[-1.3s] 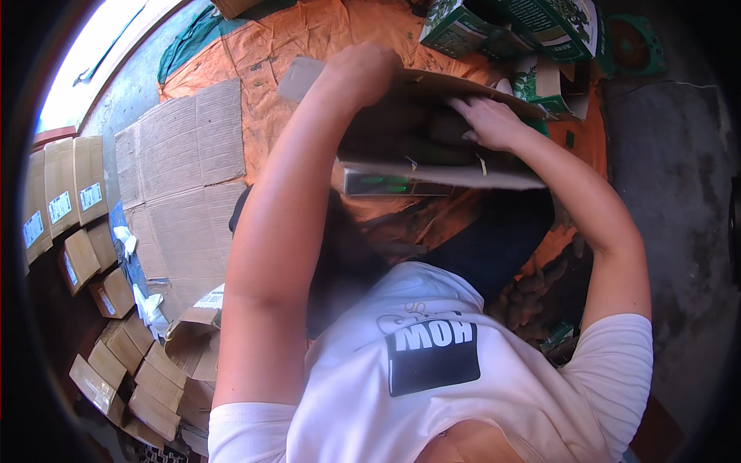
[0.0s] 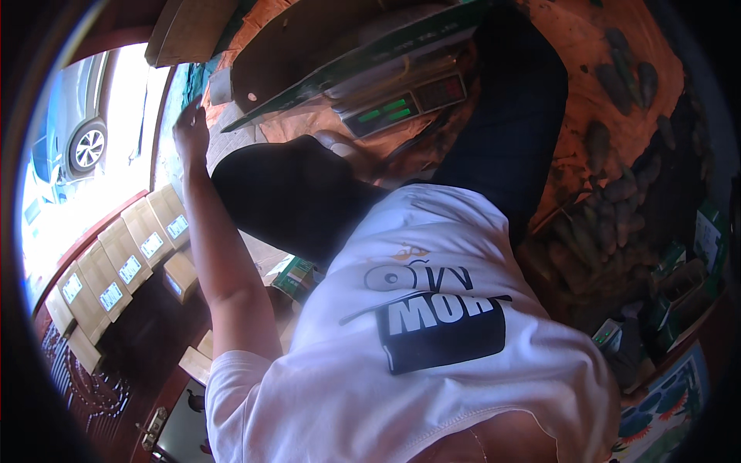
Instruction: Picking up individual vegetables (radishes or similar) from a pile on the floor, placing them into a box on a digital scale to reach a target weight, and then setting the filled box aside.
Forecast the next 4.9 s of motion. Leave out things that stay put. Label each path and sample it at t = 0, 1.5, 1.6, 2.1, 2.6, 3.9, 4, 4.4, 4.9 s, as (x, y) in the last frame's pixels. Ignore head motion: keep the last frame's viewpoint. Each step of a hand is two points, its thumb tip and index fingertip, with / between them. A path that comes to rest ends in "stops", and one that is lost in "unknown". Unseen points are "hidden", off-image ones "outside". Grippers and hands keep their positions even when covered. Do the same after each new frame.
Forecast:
thick green radish: hidden hidden hidden (661, 64) (370, 23) (315, 45) stops
left hand: (199, 107)/(198, 95) (197, 104)/(193, 94) (194, 95)/(190, 84) (253, 45)/(254, 32) (251, 53)/(266, 34) (188, 65)/(185, 51) (179, 74)/(176, 60) (187, 113)/(189, 103) (183, 118)/(183, 110)
right hand: (517, 241)/(523, 237) (522, 228)/(527, 214) (535, 228)/(539, 216) (688, 95)/(689, 75) (348, 20)/outside (537, 224)/(536, 214) (527, 230)/(527, 221) (506, 236)/(507, 228) (574, 235)/(586, 230)

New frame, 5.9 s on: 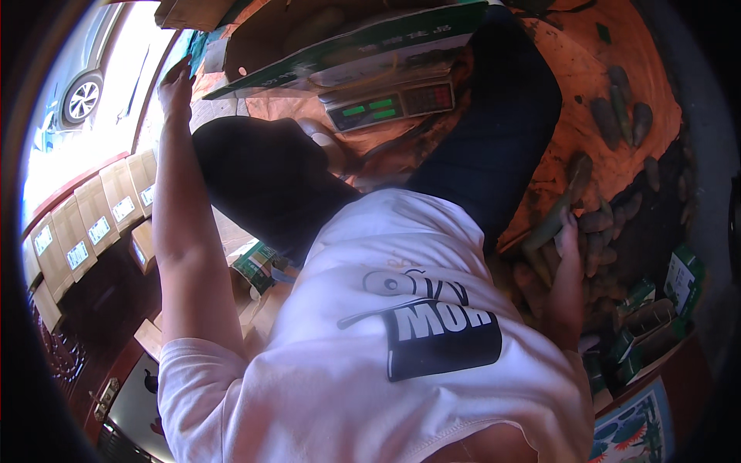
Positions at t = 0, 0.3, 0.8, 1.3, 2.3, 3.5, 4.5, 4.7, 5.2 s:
green and white cardboard produce box: (353, 44) (353, 44) (352, 31) (351, 35) (356, 37) (330, 24) (205, 238) (202, 247) (178, 238)
purplish radish: (404, 28) (404, 28) (404, 28) (404, 28) (404, 28) (389, 19) (226, 218) (221, 224) hidden
thick green radish: (315, 28) (315, 28) (315, 28) (315, 28) (315, 28) (317, 32) (203, 240) (203, 242) hidden
green radish with long root: (550, 222) (607, 207) (615, 41) (360, 34) (330, 48) hidden (226, 250) (224, 251) hidden
left hand: (186, 65)/(186, 57) (186, 42)/(189, 32) (264, 24)/(273, 11) (256, 28)/(276, 12) (231, 15)/(229, 9) (260, 20)/(266, 19) (168, 252)/(171, 251) (177, 261)/(180, 260) (165, 183)/(159, 172)
right hand: (564, 208)/(562, 205) (620, 201)/(610, 189) (611, 78)/(622, 32) (365, 35)/(340, 14) (622, 118)/(626, 106) outside (228, 237)/(234, 235) (213, 236)/(213, 234) (339, 19)/(328, 3)

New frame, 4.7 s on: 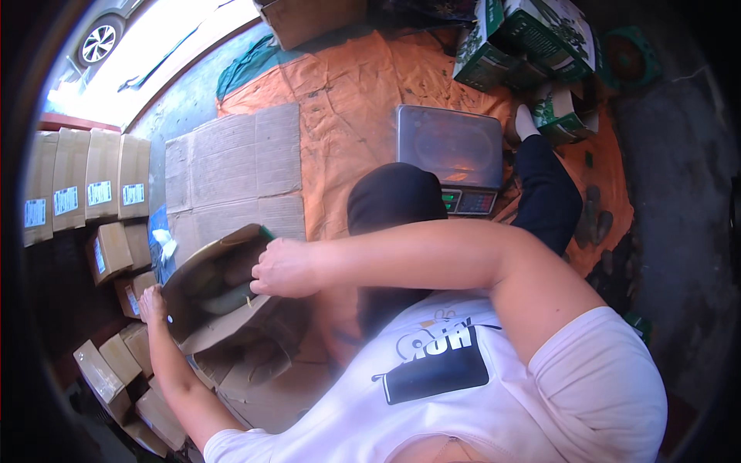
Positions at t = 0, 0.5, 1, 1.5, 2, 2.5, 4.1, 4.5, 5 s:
green and white cardboard produce box: (548, 37) (548, 37) (548, 37) (548, 32) (576, 37) (518, 89) (472, 146) (472, 146) (427, 128)
left hand: (155, 291)/(158, 290) (179, 190)/(174, 173) (448, 43)/(440, 18) (458, 57)/(453, 34) (425, 42)/(424, 24) (338, 32)/(355, 36) (359, 68)/(352, 72) (319, 79)/(335, 62) (290, 111)/(286, 105)
right hand: (278, 285)/(276, 281) (521, 144)/(520, 129) (581, 105)/(582, 98) (586, 62)/(581, 66) (612, 63)/(615, 62) (598, 127)/(597, 120) (608, 232)/(610, 221) (543, 293)/(543, 287) (483, 346)/(488, 340)

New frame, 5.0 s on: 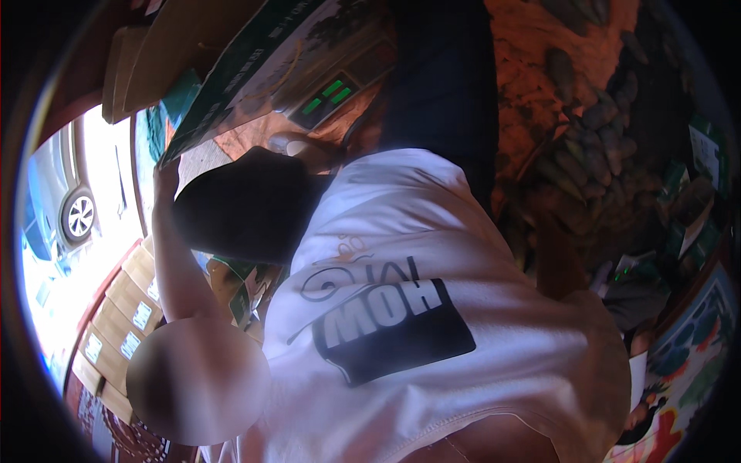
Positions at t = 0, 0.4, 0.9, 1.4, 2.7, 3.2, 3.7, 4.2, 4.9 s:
green and white cardboard produce box: (249, 64) (254, 60) (269, 40) (286, 23) (279, 35) (252, 43) stops
left hand: (177, 153)/(176, 149) (178, 156)/(174, 150) (161, 131)/(157, 122) (174, 79)/(174, 72) (185, 79)/(183, 92) (149, 108)/(150, 97) (161, 141)/(159, 131) (165, 144)/(166, 135) (146, 124)/(147, 117)
right hand: (522, 200)/(529, 190) (522, 214)/(528, 200) (544, 184)/(552, 164) unknown

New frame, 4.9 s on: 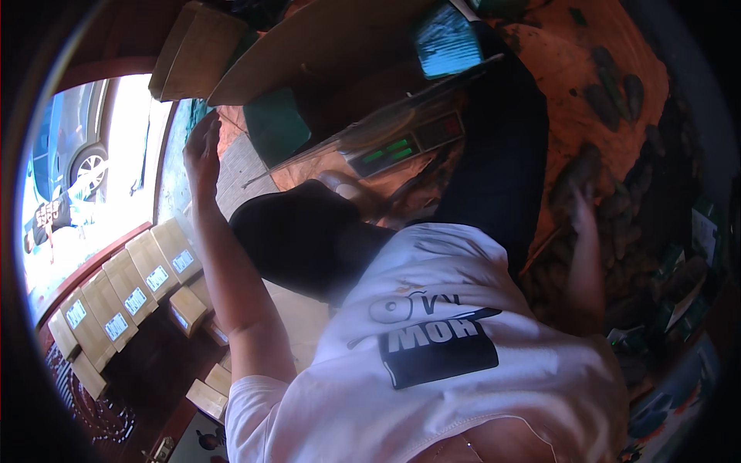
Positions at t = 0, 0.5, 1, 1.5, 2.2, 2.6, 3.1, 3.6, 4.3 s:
green and white cardboard produce box: (353, 87) (357, 82) (365, 97) (365, 86) (365, 85) (353, 87) (354, 79) (359, 84) (361, 76)
green and white cardboard produce box: hidden hidden hidden hidden hidden (612, 241) (612, 241) (587, 226) (632, 196)
stout dirt-covered radish: (575, 179) (579, 0) (365, 98) (353, 98) hidden hidden hidden hidden hidden
left hand: (212, 122)/(212, 114) (251, 100)/(249, 96) (258, 102)/(260, 95) (263, 98)/(262, 100) (250, 99)/(251, 102) (235, 106)/(235, 96) (229, 105)/(231, 99) (242, 104)/(245, 99) (254, 95)/(257, 89)
right hand: (572, 187)/(581, 182) (586, 20)/outside (388, 108)/(359, 84) (364, 102)/(350, 98) (603, 134)/(602, 125) (517, 210)/(516, 206) (578, 218)/(587, 205) (615, 269)/(610, 266) (683, 237)/(685, 233)

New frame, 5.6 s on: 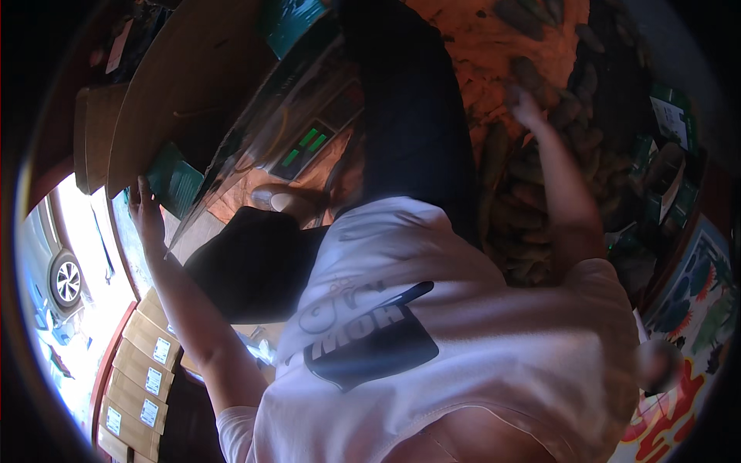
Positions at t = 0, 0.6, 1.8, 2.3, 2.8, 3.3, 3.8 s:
green and white cardboard produce box: (232, 110) (232, 110) (237, 102) (195, 134) (218, 124) (225, 122) (222, 116)
long green radish: hidden hidden outside (277, 90) hidden hidden hidden
left hand: (139, 179)/(139, 171) (125, 201)/(129, 188) (183, 168)/(177, 161) (136, 200)/(119, 168) (135, 192)/(124, 164) (120, 199)/(117, 167) (121, 205)/(122, 174)
right hand: (510, 102)/(505, 86) (468, 150)/(494, 146) unknown

